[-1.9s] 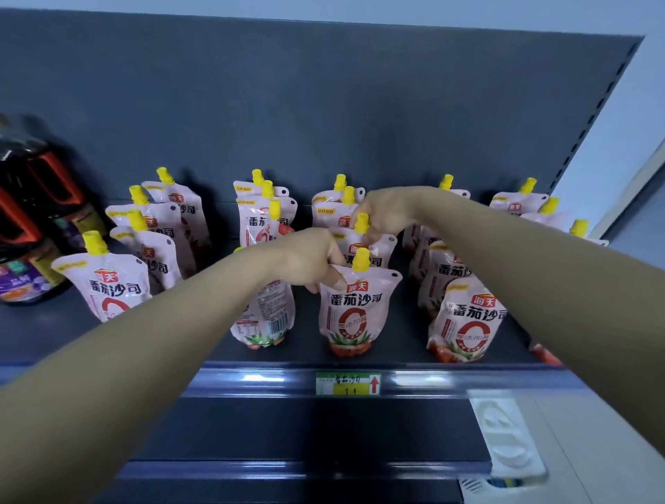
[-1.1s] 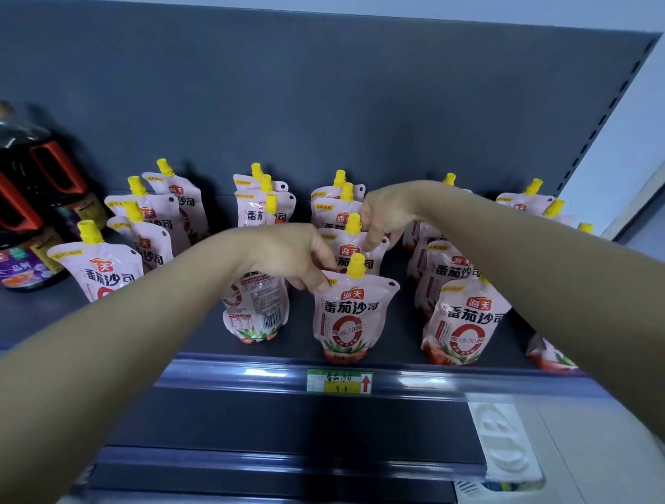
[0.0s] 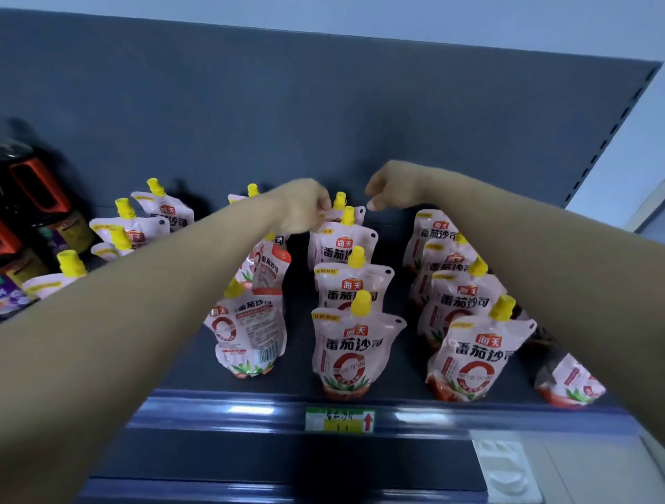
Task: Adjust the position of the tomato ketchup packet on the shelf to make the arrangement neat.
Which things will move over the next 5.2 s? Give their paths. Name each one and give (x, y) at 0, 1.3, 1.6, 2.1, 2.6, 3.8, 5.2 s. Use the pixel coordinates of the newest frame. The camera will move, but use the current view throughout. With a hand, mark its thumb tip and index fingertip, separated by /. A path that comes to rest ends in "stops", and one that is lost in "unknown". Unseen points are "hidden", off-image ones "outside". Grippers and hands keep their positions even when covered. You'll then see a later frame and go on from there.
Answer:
pink ketchup pouch with yellow cap: (341, 244) (359, 248) (356, 248) (351, 250) (351, 247) (321, 260) (321, 260)
pink ketchup pouch with yellow cap: (343, 214) (363, 214) (361, 213) (356, 216) (350, 211) (347, 221) hidden
pink ketchup pouch with yellow cap: (265, 268) (265, 268) (265, 268) (265, 268) (265, 268) (250, 267) (258, 282)
left hand: (321, 227)/(327, 213) (343, 237)/(340, 240) (339, 240)/(337, 244) (337, 243)/(335, 245) (335, 238)/(329, 243) (259, 247)/(259, 241) (221, 315)/(260, 270)
right hand: (369, 207)/(369, 193) (376, 210)/(376, 209) (378, 210)/(379, 210) (366, 214)/(377, 218) (353, 207)/(372, 217) (282, 240)/(286, 235) (263, 226)/(238, 244)

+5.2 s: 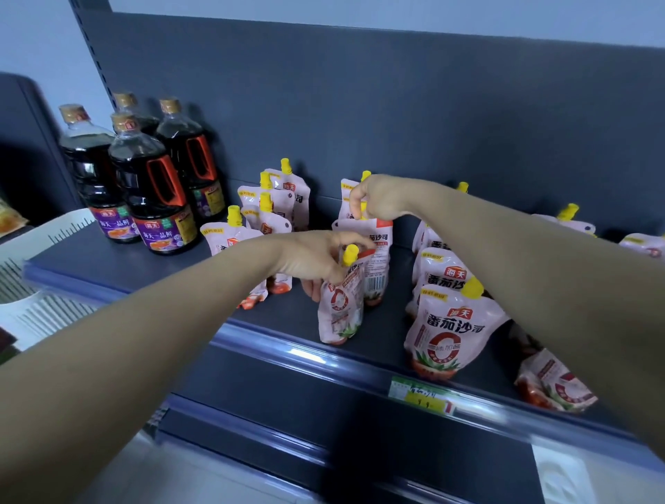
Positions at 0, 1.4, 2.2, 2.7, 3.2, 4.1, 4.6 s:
pink ketchup pouch with yellow cap: (342, 301) (334, 290) (317, 285) (318, 286) (323, 288) (326, 287) (327, 292)
pink ketchup pouch with yellow cap: (372, 255) (312, 267) (325, 257) (319, 245) (328, 231) (377, 258) (365, 248)
pink ketchup pouch with yellow cap: (353, 208) (363, 236) (350, 220) stops
left hand: (342, 275)/(377, 244) (323, 257)/(331, 259) (306, 264)/(302, 263) (308, 265)/(302, 264) (318, 265)/(315, 265) (328, 266)/(307, 253) (327, 269)/(323, 270)
right hand: (379, 207)/(355, 220) (348, 219)/(344, 219) (312, 250)/(314, 248) (311, 236)/(316, 233) (327, 215)/(329, 213) (376, 230)/(369, 228) (361, 241)/(373, 213)

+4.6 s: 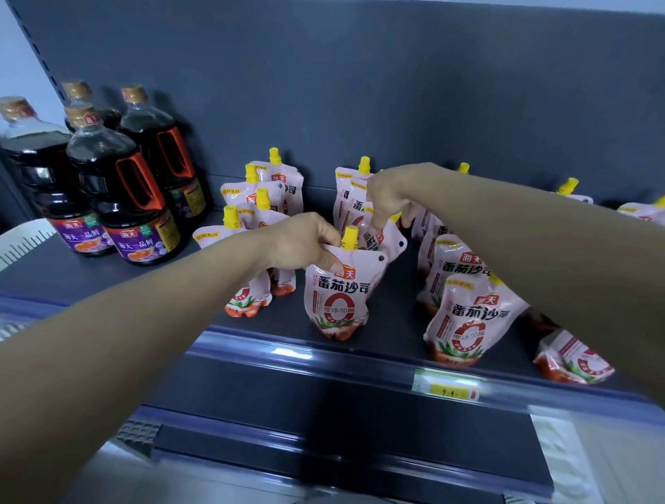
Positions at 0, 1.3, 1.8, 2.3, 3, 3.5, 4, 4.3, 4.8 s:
pink ketchup pouch with yellow cap: (341, 291) (342, 288) (342, 288) (342, 288) (342, 288) (342, 288) (343, 287) (343, 288) (349, 234)
pink ketchup pouch with yellow cap: (382, 241) (372, 149) (376, 90) (365, 88) (367, 97) (358, 188) (350, 223) (351, 224) (327, 238)
left hand: (340, 267)/(335, 268) (323, 179)/(324, 176) (353, 155)/(350, 159) (337, 138)/(331, 148) (340, 148)/(344, 154) (333, 179)/(337, 182) (340, 256)/(347, 248) (339, 256)/(344, 253) (334, 183)/(337, 184)
right hand: (369, 232)/(375, 202) (402, 120)/(396, 118) (406, 77)/(411, 76) (406, 74)/(409, 73) (409, 75)/(416, 67) (383, 163)/(381, 168) (367, 228)/(381, 222) (380, 229)/(382, 217) (342, 202)/(352, 204)

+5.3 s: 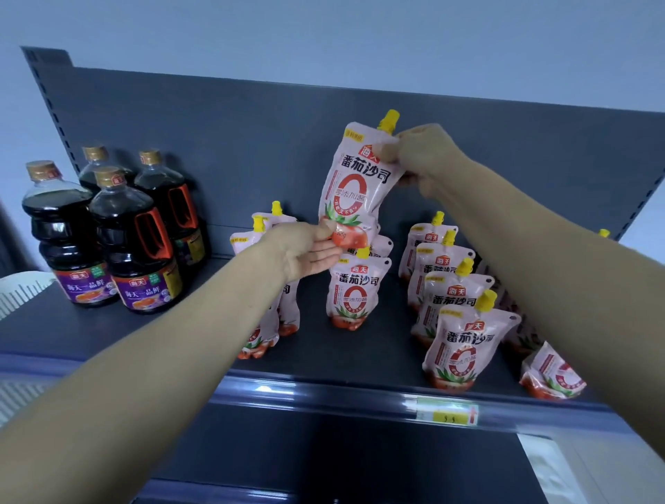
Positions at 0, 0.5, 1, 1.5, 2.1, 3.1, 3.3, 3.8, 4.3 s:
pink ketchup pouch with yellow cap: (359, 185) (355, 189) (364, 190) (375, 198) (357, 323) (354, 332) stops
pink ketchup pouch with yellow cap: (355, 289) (355, 289) (355, 289) (355, 289) (355, 289) (360, 266) (362, 266) (375, 273) (367, 275)
left hand: (339, 228)/(340, 236) (325, 218)/(321, 222) (335, 217)/(339, 231) (351, 264)/(354, 269) (342, 288)/(340, 287) (357, 311)/(364, 301) (354, 308)/(364, 296) (372, 285)/(371, 285) (345, 235)/(348, 231)
right hand: (371, 150)/(380, 149) (372, 154)/(381, 154) (385, 153)/(397, 154) (393, 162)/(397, 165) (363, 293)/(373, 295) (367, 269)/(368, 255) (363, 263)/(376, 268) (381, 269)/(374, 265) (391, 224)/(390, 221)

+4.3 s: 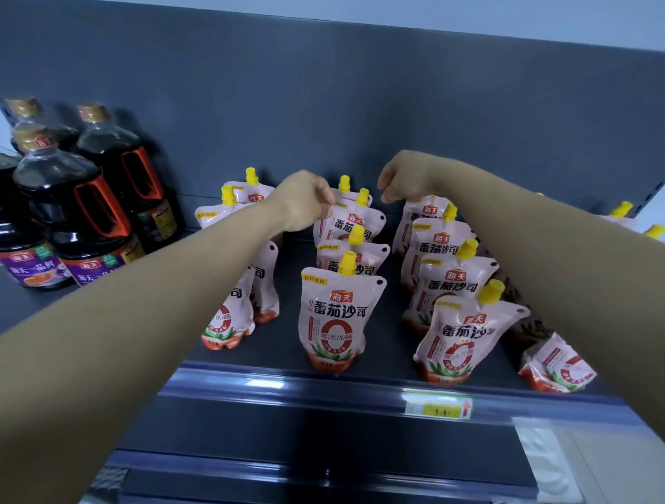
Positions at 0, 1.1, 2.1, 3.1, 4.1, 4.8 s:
pink ketchup pouch with yellow cap: (350, 222) (349, 213) (345, 209) (369, 128) (355, 223) (353, 227)
pink ketchup pouch with yellow cap: (345, 198) (343, 196) (362, 209) (362, 209) (362, 209) (358, 197)
left hand: (328, 209)/(332, 204) (338, 220)/(327, 220) (334, 197)/(337, 202) (348, 172)/(342, 179) (338, 222)/(338, 219) (332, 227)/(345, 214)
right hand: (384, 196)/(383, 192) (355, 202)/(354, 207) (366, 149)/(385, 171) (380, 105)/(385, 103) (363, 221)/(375, 220) (364, 204)/(374, 195)

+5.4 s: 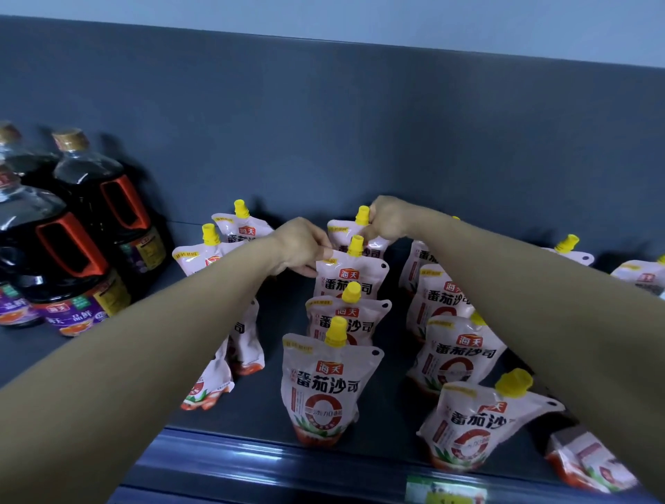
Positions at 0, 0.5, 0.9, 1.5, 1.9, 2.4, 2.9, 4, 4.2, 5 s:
pink ketchup pouch with yellow cap: (350, 275) (349, 278) (354, 277) (346, 274) (352, 272) (349, 273) (349, 273) (346, 276) (345, 267) (373, 148)
pink ketchup pouch with yellow cap: (356, 237) (372, 205) (385, 202) (392, 202) (393, 197) (378, 170) (375, 171) (359, 237) (352, 250) (352, 250)
left hand: (330, 251)/(331, 256) (333, 260)/(341, 259) (343, 262)/(352, 259) (335, 261)/(338, 259) (341, 252)/(353, 249) (351, 230)/(360, 231) (353, 222)/(358, 226) (333, 262)/(339, 263) (329, 245)/(337, 246) (343, 196)/(342, 204)
right hand: (366, 243)/(379, 239) (381, 175)/(393, 178) (395, 166)/(401, 169) (406, 165)/(407, 169) (406, 161)/(408, 168) (409, 131)/(405, 134) (409, 132)/(406, 132) (379, 217)/(382, 215) (350, 189)/(370, 204) (404, 100)/(404, 103)

